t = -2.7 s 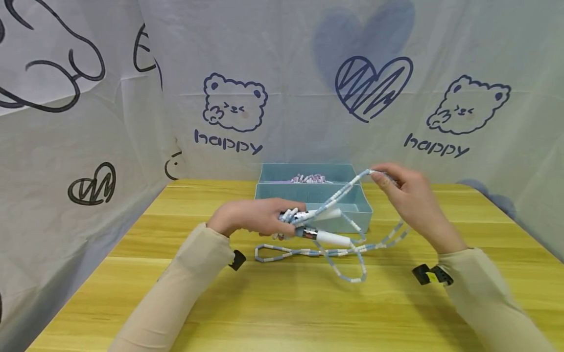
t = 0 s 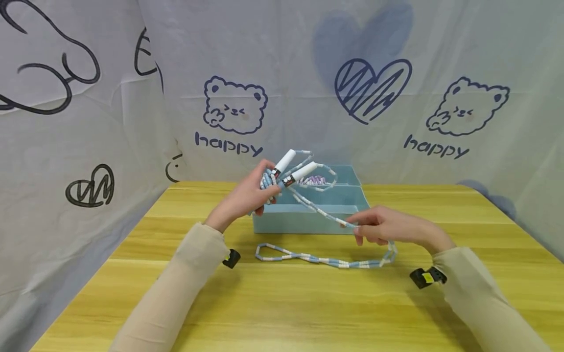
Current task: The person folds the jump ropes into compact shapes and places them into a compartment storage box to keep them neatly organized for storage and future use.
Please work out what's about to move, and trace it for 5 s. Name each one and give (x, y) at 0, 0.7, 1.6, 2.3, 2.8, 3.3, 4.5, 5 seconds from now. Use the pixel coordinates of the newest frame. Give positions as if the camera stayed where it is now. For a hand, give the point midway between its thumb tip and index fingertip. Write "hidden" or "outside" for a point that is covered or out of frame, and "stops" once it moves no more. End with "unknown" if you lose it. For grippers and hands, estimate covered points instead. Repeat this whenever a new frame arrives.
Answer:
blue and white beaded jump rope: (282, 179) (289, 183) (291, 192) (299, 206) (304, 209) (306, 212) (304, 200) (300, 191)
left hand: (278, 180) (284, 185) (286, 197) (294, 213) (293, 213) (298, 216) (305, 189) (297, 185)
right hand: (343, 228) (332, 230) (331, 210) (316, 211) (341, 194) (358, 180) (344, 210) (334, 218)

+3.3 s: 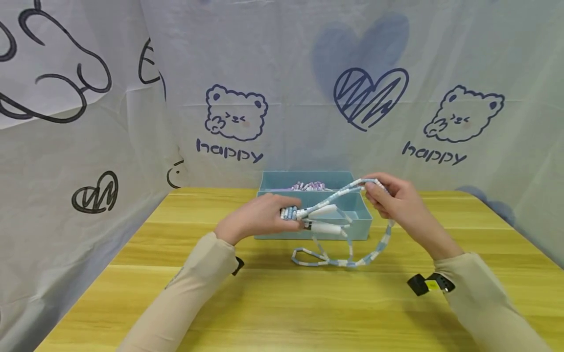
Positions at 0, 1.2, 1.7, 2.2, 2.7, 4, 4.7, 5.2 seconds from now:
blue and white beaded jump rope: (306, 218) (303, 206) (300, 197) (294, 187) (293, 192) (311, 224) (316, 231) (321, 245)
left hand: (298, 221) (305, 195) (297, 192) (292, 183) (293, 187) (311, 221) (316, 231) (315, 247)
right hand: (357, 186) (343, 216) (333, 224) (332, 222) (332, 239) (334, 221) (328, 210) (343, 205)

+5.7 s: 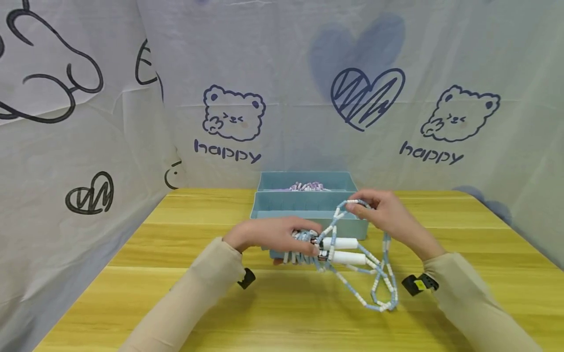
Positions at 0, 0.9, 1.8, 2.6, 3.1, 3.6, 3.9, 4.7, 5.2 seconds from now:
blue and white beaded jump rope: (320, 248) (313, 218) (297, 199) (284, 190) (292, 195) (308, 210) (322, 230) (333, 231) (335, 234)
left hand: (316, 246) (315, 204) (296, 188) (283, 183) (295, 194) (312, 210) (323, 227) (337, 225) (340, 227)

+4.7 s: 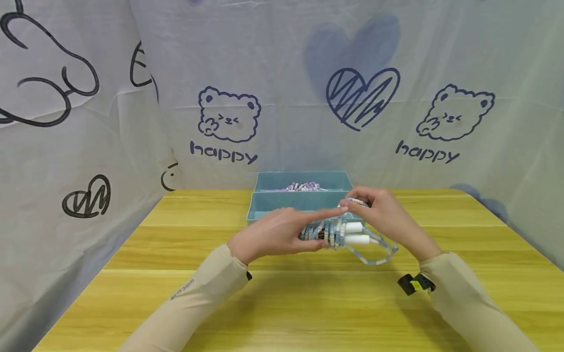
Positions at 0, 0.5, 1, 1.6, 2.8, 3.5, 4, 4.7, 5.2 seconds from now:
blue and white beaded jump rope: (328, 233) (331, 236) (326, 218) (303, 194) (316, 222) (316, 234) (314, 223) (314, 211) (316, 210)
left hand: (332, 227) (335, 230) (327, 205) (301, 178) (319, 214) (318, 223) (313, 210) (311, 197) (314, 195)

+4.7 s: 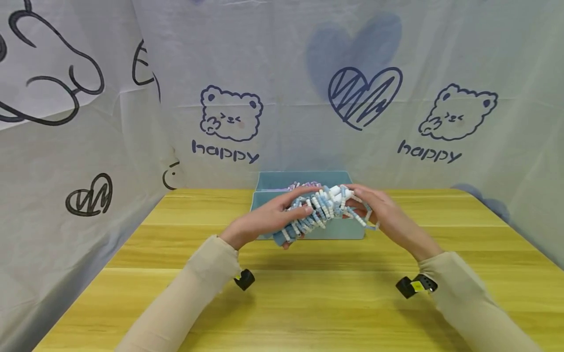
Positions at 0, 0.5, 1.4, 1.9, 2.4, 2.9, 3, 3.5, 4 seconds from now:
blue and white beaded jump rope: (315, 210) (317, 209) (319, 214) (321, 213) (327, 218) stops
left hand: (312, 196) (315, 194) (324, 207) (325, 203) (332, 203) (330, 199) (330, 199) stops

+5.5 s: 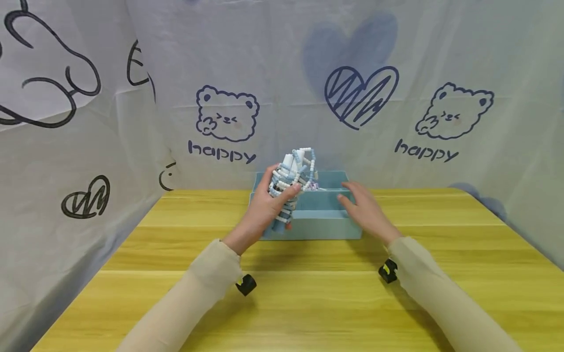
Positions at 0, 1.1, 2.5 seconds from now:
blue and white beaded jump rope: (287, 186) (296, 185) (314, 208)
left hand: (291, 174) (296, 186) (309, 208)
right hand: (336, 188) (324, 192) (326, 190)

